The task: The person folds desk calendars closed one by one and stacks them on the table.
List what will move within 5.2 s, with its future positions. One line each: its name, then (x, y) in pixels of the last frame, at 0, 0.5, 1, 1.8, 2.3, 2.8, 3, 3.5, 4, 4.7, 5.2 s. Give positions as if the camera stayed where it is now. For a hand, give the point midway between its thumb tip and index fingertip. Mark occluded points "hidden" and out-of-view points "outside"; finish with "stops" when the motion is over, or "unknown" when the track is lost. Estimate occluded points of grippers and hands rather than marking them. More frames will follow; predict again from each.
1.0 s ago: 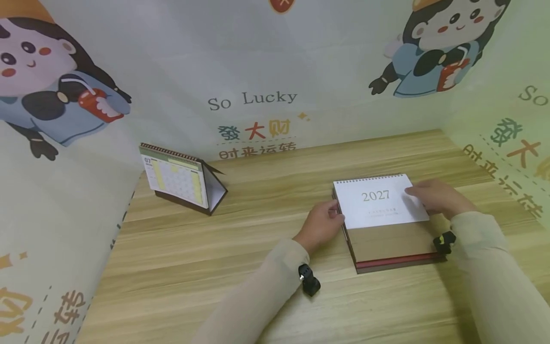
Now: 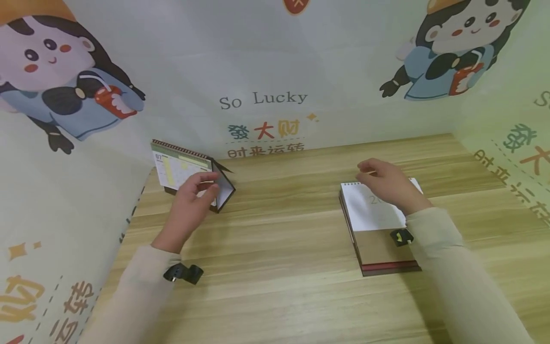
dark brown 2027 desk calendar: (184, 171) (184, 171) (184, 171) (184, 171) (189, 176) stops
left hand: (217, 180) (177, 179) (154, 167) (153, 157) (159, 144) (164, 148) (169, 151) (167, 151) stops
right hand: (345, 170) (306, 178) (269, 182) (224, 173) (211, 171) (213, 170) (214, 170) (213, 169) (205, 165) (205, 161) (203, 160)

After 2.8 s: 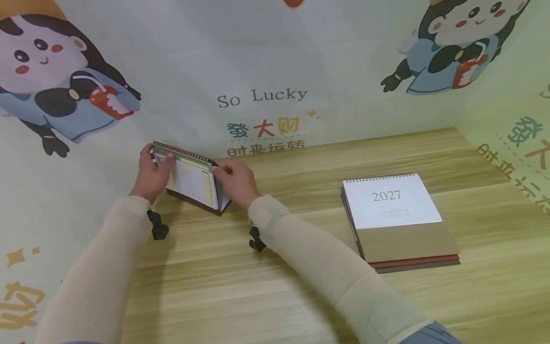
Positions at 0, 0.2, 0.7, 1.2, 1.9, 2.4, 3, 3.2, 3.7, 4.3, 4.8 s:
right hand: (213, 170) (213, 170) (213, 169) (204, 165) (204, 161) (202, 160) (200, 158) (199, 160) (203, 165) (198, 159) (200, 165)

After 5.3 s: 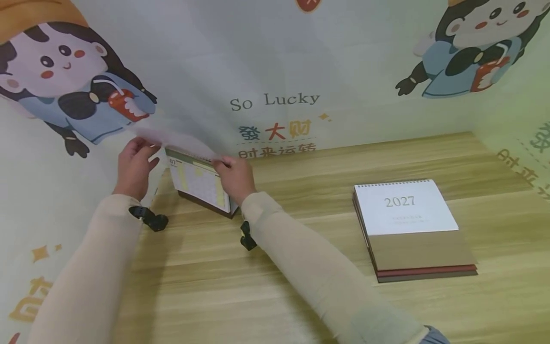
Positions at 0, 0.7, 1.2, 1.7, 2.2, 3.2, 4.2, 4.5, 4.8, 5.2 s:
dark brown 2027 desk calendar: (201, 182) (200, 181) (197, 180) (200, 183) (201, 184) (204, 184) (203, 183) (203, 182) (191, 164) (196, 157)
left hand: (156, 141) (129, 149) (179, 148) (188, 152) (187, 153) (187, 152) (183, 165) (183, 167) (164, 157) (167, 156)
right hand: (210, 161) (210, 160) (213, 161) (215, 163) (214, 163) (215, 172) (221, 181) (221, 180) (213, 165) (224, 149)

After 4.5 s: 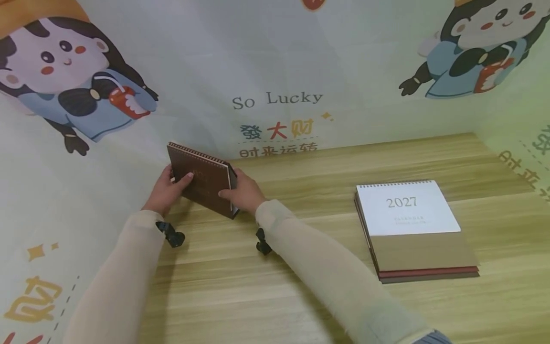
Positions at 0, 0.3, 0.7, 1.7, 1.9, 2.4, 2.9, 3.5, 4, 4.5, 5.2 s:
dark brown 2027 desk calendar: (204, 181) (193, 163) (197, 156) (265, 169) (274, 176) (288, 208) (295, 220) (297, 226) stops
left hand: (184, 165) (165, 155) (168, 154) (230, 170) (238, 174) (252, 200) (261, 210) (259, 219) (274, 197) (278, 207) (279, 208)
right hand: (222, 179) (214, 164) (226, 148) (287, 155) (294, 159) (306, 185) (313, 204) (313, 208) (302, 188) (295, 199) (295, 199)

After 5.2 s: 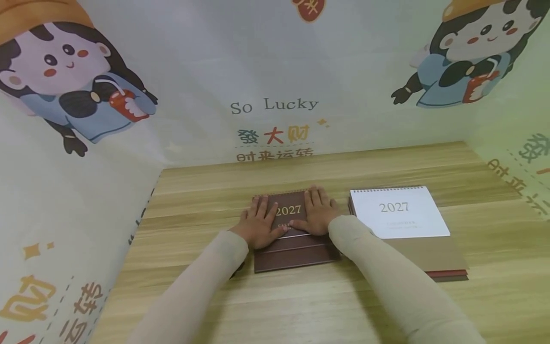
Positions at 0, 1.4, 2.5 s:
dark brown 2027 desk calendar: (293, 230) (292, 228) (317, 217)
left hand: (275, 211) (250, 216) (266, 201)
right hand: (291, 203) (307, 203) (329, 188)

